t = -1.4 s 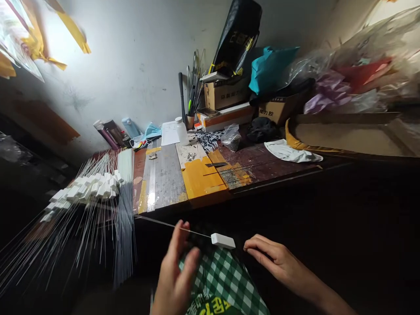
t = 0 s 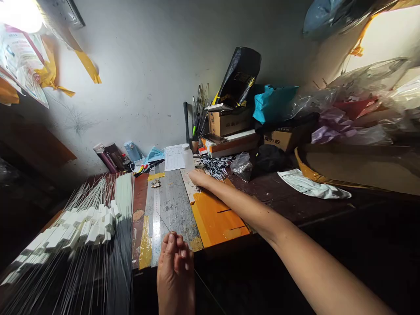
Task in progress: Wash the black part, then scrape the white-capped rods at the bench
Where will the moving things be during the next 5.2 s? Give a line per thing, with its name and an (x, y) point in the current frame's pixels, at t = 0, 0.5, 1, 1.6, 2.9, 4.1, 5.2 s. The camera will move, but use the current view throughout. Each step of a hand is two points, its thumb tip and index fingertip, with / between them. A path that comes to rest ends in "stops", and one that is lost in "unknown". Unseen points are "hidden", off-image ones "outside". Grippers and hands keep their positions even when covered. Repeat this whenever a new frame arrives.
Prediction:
thin rod with white block cap: (196, 273) (198, 233) (222, 218) (226, 215) (225, 215) (224, 214) (327, 312)
tiny black sleeve part: hidden (191, 178) (215, 193) (216, 193) (216, 190) (216, 193) hidden
left hand: (174, 232)/(174, 235) (196, 225)/(192, 221) (233, 226)/(224, 221) (236, 221)/(226, 217) (236, 224)/(224, 217) (233, 221)/(222, 217) (275, 274)/(280, 263)

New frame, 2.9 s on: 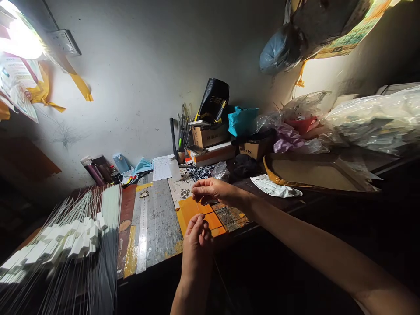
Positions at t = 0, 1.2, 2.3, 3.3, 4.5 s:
thin rod with white block cap: (199, 213) (199, 212) (265, 275) (222, 254) (183, 277)
left hand: (206, 217)/(200, 215) (205, 217)/(199, 216) (240, 260)/(247, 253) (229, 256)/(227, 254) (185, 279)/(184, 274)
right hand: (191, 191)/(193, 193) (191, 191)/(192, 196) (241, 137)/(247, 142) (238, 207)/(231, 210) (223, 204)/(222, 205)

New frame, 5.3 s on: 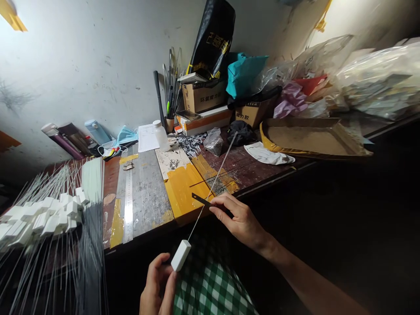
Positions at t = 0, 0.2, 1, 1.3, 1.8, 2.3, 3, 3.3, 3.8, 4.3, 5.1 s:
flat black scraping blade: (202, 200) (204, 201) (200, 211) (197, 218) (195, 222) (193, 224) (188, 225) (184, 230) (181, 240) stops
left hand: (175, 270)/(168, 256) (175, 271)/(171, 267) (178, 272)/(174, 269) (179, 271)/(176, 269) (179, 266)/(178, 269) (179, 266)/(179, 275) (176, 269)/(177, 279) (172, 272)/(176, 280) (173, 271)/(174, 282) (173, 269)/(174, 277) (175, 269)/(175, 275)
right hand: (213, 207)/(210, 206) (215, 208)/(213, 206) (212, 217)/(210, 218) (210, 223)/(207, 226) (207, 229)/(202, 229) (206, 230)/(202, 229) (201, 229)/(196, 229) (198, 234)/(194, 235) (195, 243)/(191, 246) (197, 244)/(191, 245) (199, 245)/(194, 247)

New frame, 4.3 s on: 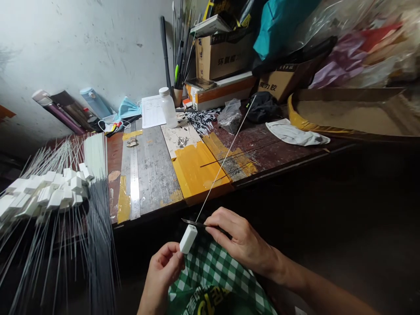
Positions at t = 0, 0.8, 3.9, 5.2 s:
thin rod with white block cap: (188, 239) (189, 239) (191, 291) hidden
flat black scraping blade: (194, 223) (197, 224) (218, 151) (218, 151)
right hand: (210, 227)/(205, 228) (213, 229)/(208, 231) (209, 300)/(188, 280) (239, 168)/(232, 174)

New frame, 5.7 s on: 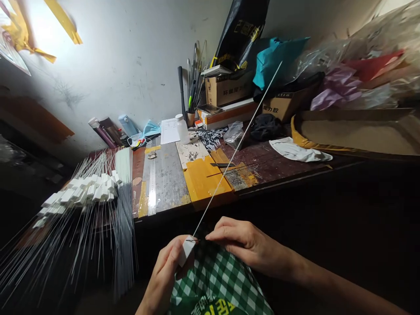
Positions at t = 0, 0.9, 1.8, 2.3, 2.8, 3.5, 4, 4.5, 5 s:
thin rod with white block cap: (187, 249) (188, 236) hidden hidden hidden (143, 211) (152, 222) (177, 239) hidden
left hand: (182, 237)/(196, 242) (186, 240)/(187, 232) unknown
right hand: (223, 244)/(206, 243) (220, 240)/(209, 241) (230, 189)/(223, 190) (175, 267)/(160, 260) (167, 215)/(169, 230) (170, 215)/(165, 221) (182, 225)/(176, 233) (181, 230)/(175, 236) (196, 232)/(193, 237)

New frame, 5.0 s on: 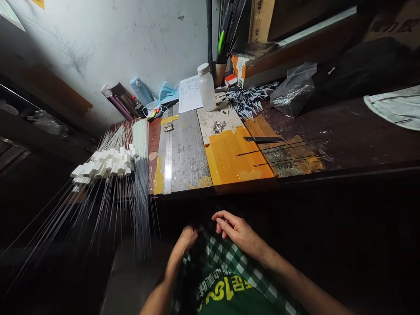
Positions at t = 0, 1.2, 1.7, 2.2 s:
thin rod with white block cap: hidden (168, 196) (162, 208) (164, 207)
left hand: (198, 224)/(203, 219) (170, 200)/(167, 198) (159, 216)/(155, 205) (164, 205)/(169, 204)
right hand: (217, 218)/(212, 221) (206, 248)/(202, 255) (200, 222)/(192, 223) (183, 182)/(175, 178)

